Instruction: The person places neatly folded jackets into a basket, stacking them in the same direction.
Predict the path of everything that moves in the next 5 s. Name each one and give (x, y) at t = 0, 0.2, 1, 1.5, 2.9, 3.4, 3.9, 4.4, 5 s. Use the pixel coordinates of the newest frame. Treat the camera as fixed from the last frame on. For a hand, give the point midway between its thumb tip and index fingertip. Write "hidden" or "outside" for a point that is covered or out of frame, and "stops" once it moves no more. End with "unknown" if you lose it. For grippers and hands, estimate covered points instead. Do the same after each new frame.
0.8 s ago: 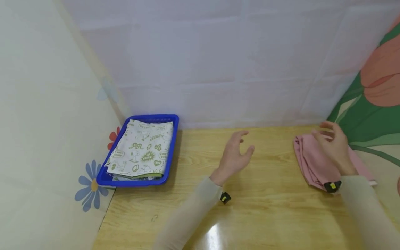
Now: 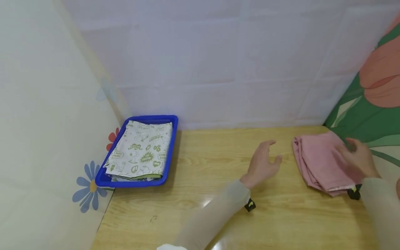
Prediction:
folded pink jacket: (325, 162) (325, 162) (325, 162) (322, 164) (323, 171) (324, 169) (316, 159) (302, 151) (278, 143)
left hand: (272, 149) (279, 154) (296, 163) (306, 164) (299, 165) (298, 160) (289, 148) (276, 141) (251, 132)
right hand: (337, 142) (338, 147) (332, 153) (332, 154) (331, 162) (332, 159) (326, 150) (314, 143) (291, 134)

